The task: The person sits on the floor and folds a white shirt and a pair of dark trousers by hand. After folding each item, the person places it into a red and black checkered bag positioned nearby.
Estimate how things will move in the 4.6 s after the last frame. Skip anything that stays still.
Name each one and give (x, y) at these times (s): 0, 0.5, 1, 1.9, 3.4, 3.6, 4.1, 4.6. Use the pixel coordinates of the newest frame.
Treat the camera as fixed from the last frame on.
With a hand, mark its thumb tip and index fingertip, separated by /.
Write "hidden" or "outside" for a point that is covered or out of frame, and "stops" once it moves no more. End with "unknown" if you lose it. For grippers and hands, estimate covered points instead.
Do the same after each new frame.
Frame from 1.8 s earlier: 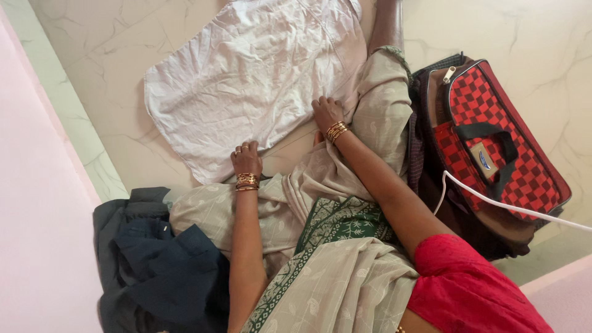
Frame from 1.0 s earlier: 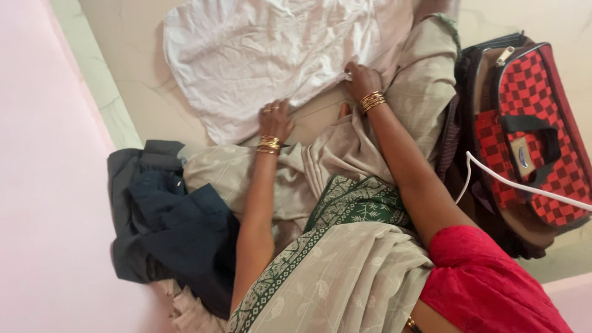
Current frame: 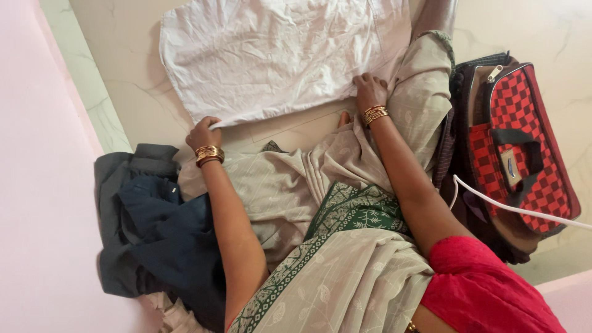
white shirt: (282, 51) (275, 38) (259, 23) (256, 18) (272, 16) (270, 20) (274, 54) (268, 61)
left hand: (215, 129)/(217, 122) (188, 118)/(189, 113) (157, 89)/(156, 87) (169, 79)/(154, 68) (273, 51)/(254, 29) (250, 71)/(226, 53) (259, 107)/(232, 91) (269, 89)/(250, 71)
right hand: (361, 88)/(354, 81) (367, 73)/(355, 66) outside (338, 32)/(329, 30) (319, 30)/(329, 0) (319, 34)/(329, 5) (324, 63)/(335, 39) (305, 63)/(308, 40)

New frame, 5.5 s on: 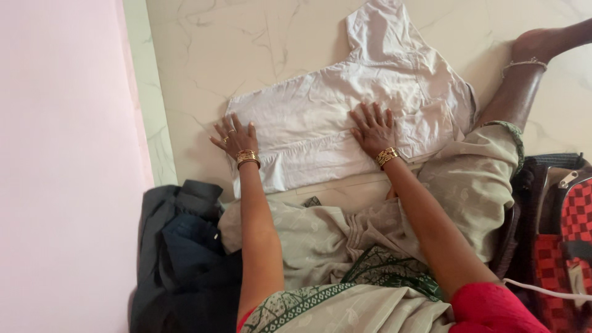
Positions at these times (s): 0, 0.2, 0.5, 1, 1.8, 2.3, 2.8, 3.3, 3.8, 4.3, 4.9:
white shirt: (347, 120) (348, 121) (348, 120) (351, 122) (361, 120) (349, 138) (327, 163) (325, 155) stops
left hand: (251, 124)/(232, 113) (302, 111)/(286, 94) (304, 123)/(291, 106) (309, 89)/(290, 77) (371, 80)/(376, 58) (301, 105)/(301, 100) (252, 175)/(254, 177) (239, 179)/(242, 182) (227, 164)/(228, 151) (220, 163)/(215, 155) (225, 164)/(217, 161)
right hand: (351, 131)/(352, 112) (353, 130)/(354, 112) (354, 131)/(355, 112) (356, 132)/(357, 114) (386, 105)/(389, 83) (405, 72)/(410, 78) (403, 155)/(403, 153) (398, 160)/(395, 154) (390, 167)/(388, 160) stops

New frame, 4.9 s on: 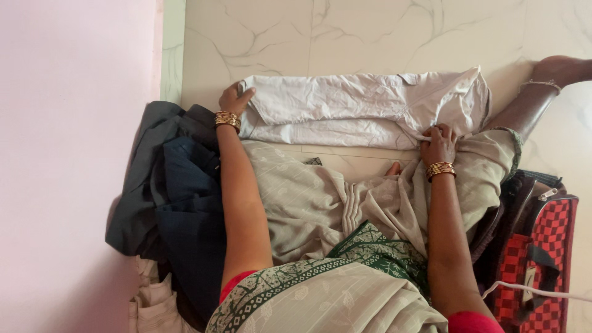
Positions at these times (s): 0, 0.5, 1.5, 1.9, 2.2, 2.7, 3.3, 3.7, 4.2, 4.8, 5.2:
white shirt: (363, 111) (363, 109) (377, 106) (395, 105) (394, 100) (395, 100) (389, 97) (391, 98) (387, 101) (384, 106) (397, 98)
left hand: (255, 90)/(245, 85) (260, 102)/(249, 103) (258, 91)/(237, 77) (373, 105)/(374, 80) (426, 132)/(450, 113) (428, 98)/(422, 104) (424, 95)/(415, 79) (428, 100)/(431, 76) (335, 90)/(324, 69) (270, 93)/(251, 79) (284, 91)/(256, 97)
right hand: (426, 140)/(426, 134) (425, 139)/(427, 134) (435, 134)/(440, 128) (488, 126)/(496, 119) (482, 129)/(498, 114) (511, 106)/(519, 89) (504, 96)/(504, 92) (442, 96)/(459, 76) (434, 99)/(453, 80) (432, 103)/(449, 86) (414, 119)/(429, 99)

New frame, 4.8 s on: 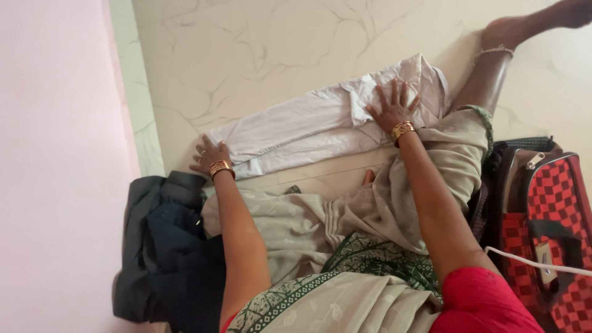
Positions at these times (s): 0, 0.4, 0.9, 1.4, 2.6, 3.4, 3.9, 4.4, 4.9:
white shirt: (326, 122) (336, 111) (332, 115) (331, 114) (370, 107) (373, 103) (374, 103) (377, 101) (379, 98)
left hand: (223, 143)/(203, 136) (234, 137)/(214, 150) (241, 136)/(232, 141) (237, 133)/(229, 133) (284, 123)/(281, 118) (318, 139)/(296, 115) (327, 147)/(306, 112) (323, 124)/(305, 106) (306, 106)/(302, 98)
right hand: (366, 107)/(378, 85) (357, 126)/(365, 103) (354, 127)/(364, 104) (355, 127)/(365, 103) (352, 110)/(360, 88) (389, 115)/(394, 96) (331, 106)/(338, 86) (382, 73)/(382, 70) (372, 60)/(380, 65)

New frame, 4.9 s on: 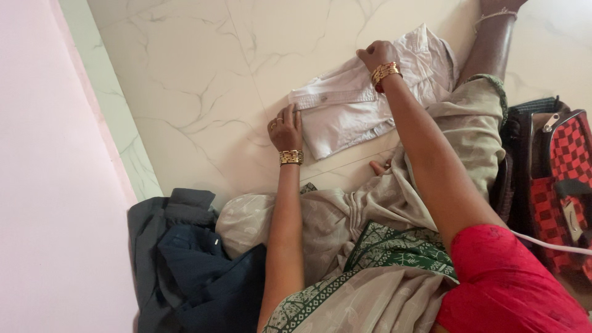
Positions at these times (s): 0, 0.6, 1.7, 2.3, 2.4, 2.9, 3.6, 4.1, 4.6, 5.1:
white shirt: (372, 93) (368, 84) (366, 91) (367, 89) (366, 90) (363, 92) (357, 89) (373, 84) stops
left hand: (297, 112)/(291, 105) (300, 108)/(297, 106) (275, 89)/(273, 93) (285, 83)/(283, 88) (288, 81)/(285, 87) (270, 82)/(269, 85) (271, 96)/(270, 103) (319, 110)/(316, 103) (325, 109)/(317, 120) (315, 123)/(314, 133)
right hand: (359, 53)/(367, 56) (364, 29)/(370, 31) (375, 85)/(377, 78) (295, 114)/(291, 110) (292, 112)/(288, 107) (299, 125)/(296, 122) (321, 113)/(320, 98) (327, 96)/(330, 87) (342, 101)/(345, 97) (346, 91)/(349, 89)

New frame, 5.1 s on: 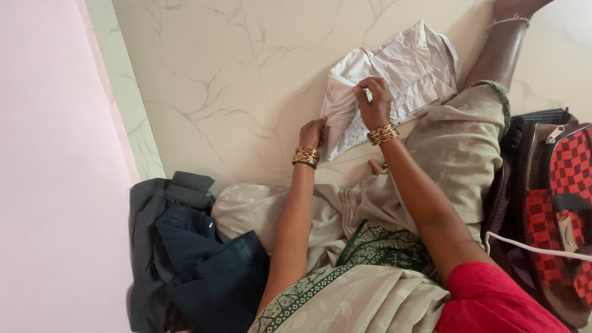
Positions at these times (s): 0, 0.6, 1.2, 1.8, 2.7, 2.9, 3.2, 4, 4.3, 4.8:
white shirt: (387, 85) (381, 89) (374, 91) (370, 89) (357, 94) (353, 96) (352, 96) (365, 94) stops
left hand: (324, 118)/(323, 128) (306, 117)/(307, 112) (289, 96)/(289, 100) (279, 91)/(278, 93) (289, 110)/(276, 109) (281, 112)/(270, 113) (281, 110)/(260, 106) (337, 157)/(310, 117) (317, 158)/(316, 129) (310, 156)/(310, 143)
right hand: (357, 89)/(361, 86) (344, 82)/(346, 75) (321, 131)/(322, 123) (314, 127)/(317, 131) (343, 109)/(340, 102) (350, 107)/(348, 96) (366, 100)/(362, 94) (366, 99)/(382, 89) (362, 101)/(374, 102) (373, 109)/(384, 98)

